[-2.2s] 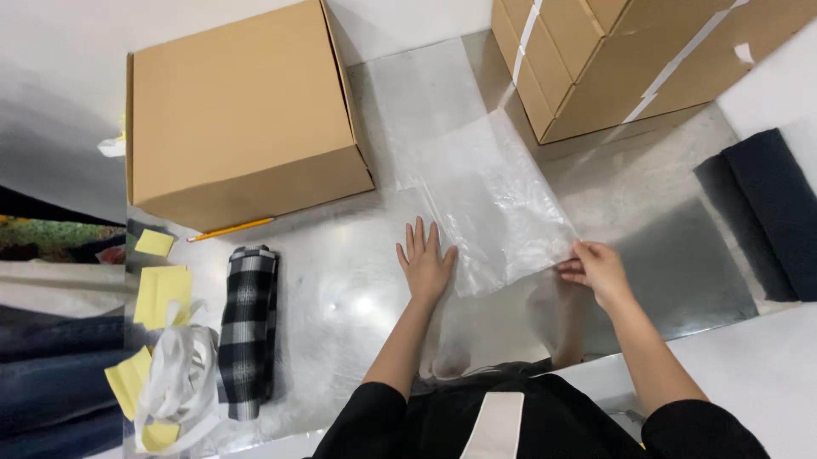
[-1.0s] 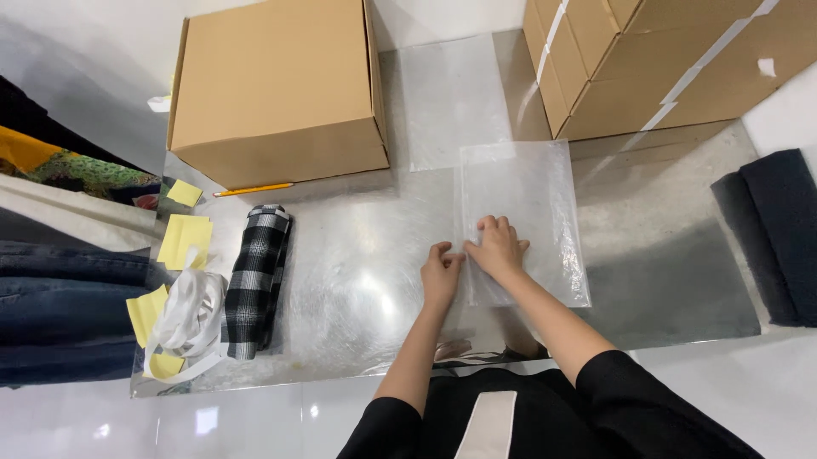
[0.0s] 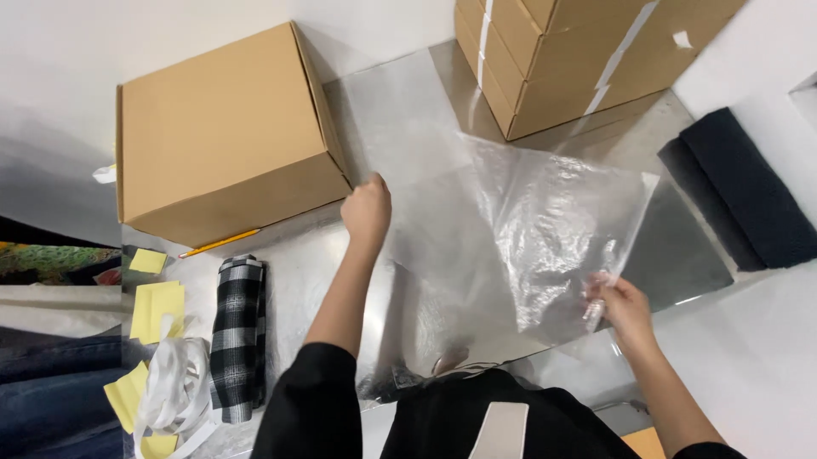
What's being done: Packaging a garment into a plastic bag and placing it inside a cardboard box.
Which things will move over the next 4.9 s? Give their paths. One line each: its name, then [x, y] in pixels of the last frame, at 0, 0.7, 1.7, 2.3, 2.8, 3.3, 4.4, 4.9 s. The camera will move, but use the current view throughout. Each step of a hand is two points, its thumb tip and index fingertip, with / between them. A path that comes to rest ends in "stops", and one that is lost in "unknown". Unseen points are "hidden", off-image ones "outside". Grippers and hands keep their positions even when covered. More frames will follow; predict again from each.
clear plastic zip bag: [536, 236] [463, 221] [471, 221] [467, 221] [467, 226] [473, 228] [471, 224] [490, 202]
left hand: [376, 191]/[378, 195] [469, 336]/[471, 329] [466, 346]/[472, 360] [434, 341]/[448, 356] [458, 330]/[446, 323] [523, 303]/[510, 291] [487, 295]/[464, 263] [485, 296]/[463, 265]
right hand: [597, 290]/[594, 277] [497, 311]/[494, 319] [462, 344]/[473, 369] [532, 278]/[538, 296] [585, 251]/[587, 274] [594, 244]/[595, 267] [453, 259]/[444, 218] [437, 228]/[450, 168]

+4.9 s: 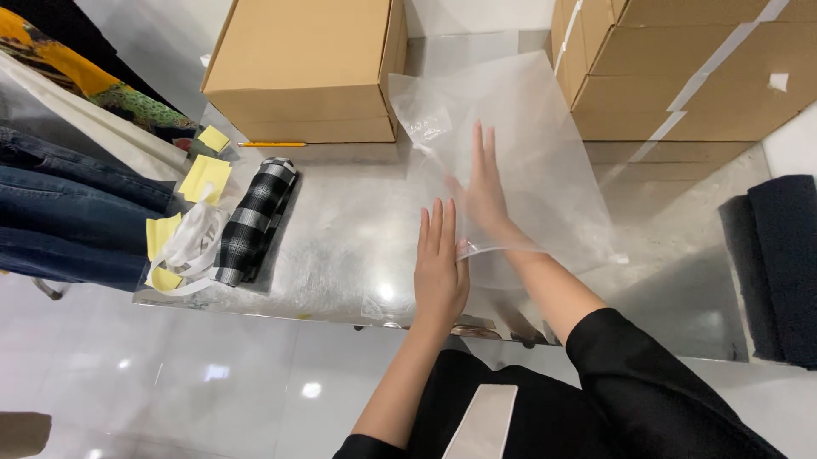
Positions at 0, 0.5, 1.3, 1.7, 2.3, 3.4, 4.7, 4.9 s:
clear plastic zip bag: [500, 163] [505, 175] [514, 175] [510, 176] [503, 177] [507, 182] stops
rolled dark garment: [788, 270] [788, 270] [793, 262] [735, 287] [616, 281] [665, 270] [569, 325] [550, 276]
left hand: [460, 241]/[449, 203] [481, 287]/[469, 249] [487, 290]/[468, 253] [511, 293]/[473, 256] [528, 202]/[555, 209] [521, 299]/[514, 279] [465, 283]/[484, 257] [460, 288]/[482, 258]
right hand: [448, 177]/[477, 122] [520, 292]/[513, 279] [749, 284]/[813, 271] [708, 324]/[764, 297] [638, 336]/[629, 281] [660, 256]/[653, 255] [546, 301]/[551, 280] [558, 258]/[575, 226]

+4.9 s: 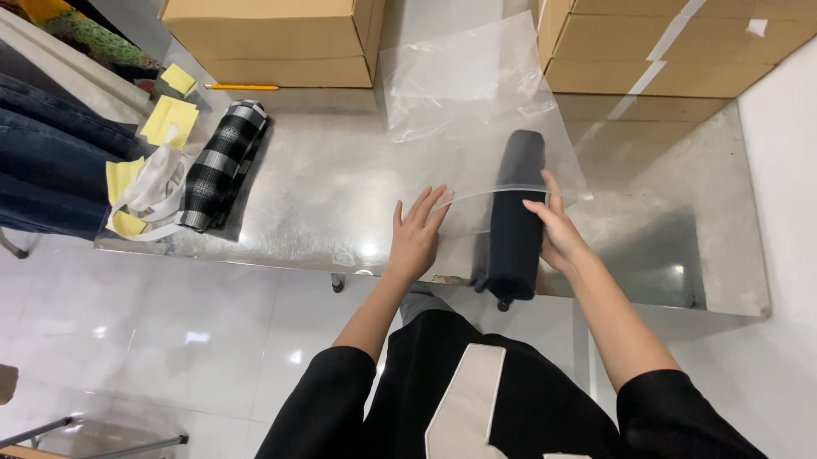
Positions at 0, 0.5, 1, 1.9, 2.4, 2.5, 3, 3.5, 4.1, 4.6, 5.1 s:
clear plastic zip bag: [483, 121] [475, 115] [462, 135] [498, 190] [494, 188] [492, 189] [486, 180] [478, 180] [471, 169] [481, 172] [476, 176]
rolled dark garment: [517, 217] [503, 168] [469, 152] [501, 194] [498, 194] [496, 195] [480, 163] [462, 133] [451, 101] [451, 91] [452, 90]
left hand: [430, 231]/[452, 199] [431, 227]/[448, 190] [422, 251]/[433, 238] [426, 264]/[421, 269] [447, 256]/[438, 244] [447, 257]/[437, 242] [441, 260]/[437, 243] [414, 234]/[418, 238] [415, 232]/[412, 239] [420, 236]/[412, 246] [414, 225]/[411, 232]
right hand: [525, 197]/[545, 168] [502, 153]/[518, 132] [462, 152]/[481, 124] [545, 247]/[578, 216] [470, 240]/[463, 210] [471, 243]/[463, 212] [448, 204]/[447, 175] [445, 185]/[435, 151] [430, 149]/[428, 122] [443, 149]/[444, 127] [535, 239]/[542, 212]

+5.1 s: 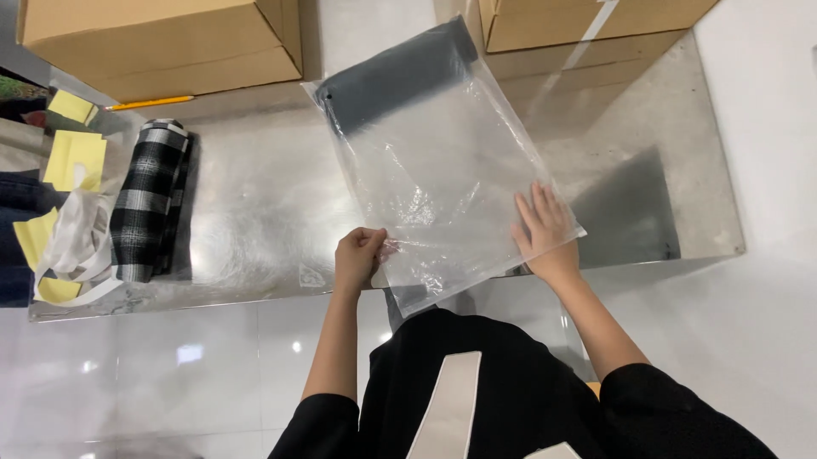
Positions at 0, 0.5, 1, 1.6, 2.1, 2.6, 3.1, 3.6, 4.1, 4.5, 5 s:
clear plastic zip bag: [440, 168] [436, 174] [422, 188] [423, 184] [427, 167] [432, 172] [423, 174] stops
rolled dark garment: [396, 77] [398, 85] [397, 94] [402, 92] [401, 74] [402, 83] [401, 85] [400, 89] [399, 95] stops
left hand: [385, 234]/[384, 240] [386, 238]/[381, 240] [356, 241]/[313, 217] [379, 168]/[361, 136] [376, 147]/[365, 116] [374, 155]/[371, 129] [366, 174]/[349, 153] [353, 241]/[333, 221] [376, 292]/[328, 296] [378, 298]/[391, 308] [547, 293]/[544, 297]
right hand: [513, 224]/[516, 193] [533, 227]/[526, 250] [442, 117]/[442, 87] [420, 144]/[416, 109] [411, 128]/[411, 91] [383, 159]/[377, 136] [443, 164]/[455, 136] [469, 228]/[469, 201] [528, 239]/[538, 221] [540, 253]/[547, 245] [547, 254]/[550, 269]

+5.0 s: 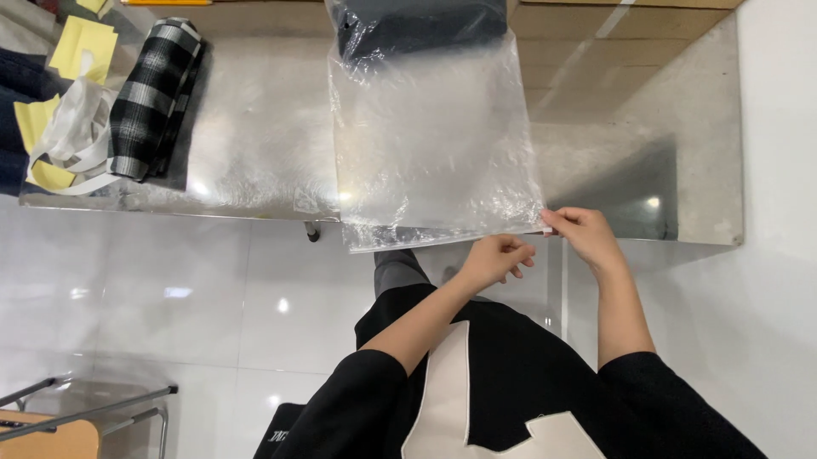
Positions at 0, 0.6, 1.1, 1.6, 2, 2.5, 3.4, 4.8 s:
clear plastic zip bag: [434, 117] [434, 120] [433, 120] [434, 109] [435, 108] [437, 123] outside [441, 139]
rolled dark garment: [421, 26] [423, 21] [423, 22] [421, 23] [422, 20] [422, 20] outside [438, 97]
left hand: [535, 248]/[531, 254] [537, 208]/[534, 200] [529, 213]/[522, 211] [401, 222]/[396, 220] [341, 221]/[337, 224] [337, 137]/[335, 135] outside [335, 176]/[328, 188]
right hand: [541, 211]/[542, 227] [541, 206]/[541, 200] [548, 203]/[545, 203] [557, 188]/[553, 186] [561, 165]/[551, 181] [527, 118]/[531, 114] outside [546, 165]/[553, 160]

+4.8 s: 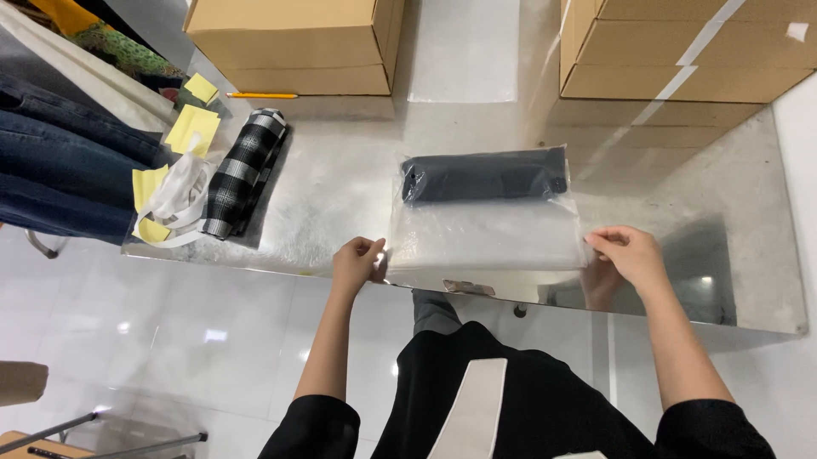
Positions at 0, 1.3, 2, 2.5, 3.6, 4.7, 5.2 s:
clear plastic zip bag: [485, 212] [487, 203] [487, 210] [494, 208] [715, 241] [600, 213] [600, 213]
rolled dark garment: [484, 176] [485, 172] [482, 180] [487, 180] [761, 236] [620, 180] hidden
left hand: [387, 241]/[379, 251] [460, 245]/[459, 218] [439, 250]/[426, 221] [440, 249]/[428, 221] [526, 240]/[517, 209] [341, 208]/[310, 178] [323, 202]/[305, 163]
right hand: [587, 240]/[594, 235] [481, 243]/[478, 218] [573, 173]/[581, 189] [530, 167]/[559, 169] [737, 289]/[801, 318] [382, 116]/[394, 120] [356, 12]/[378, 57]

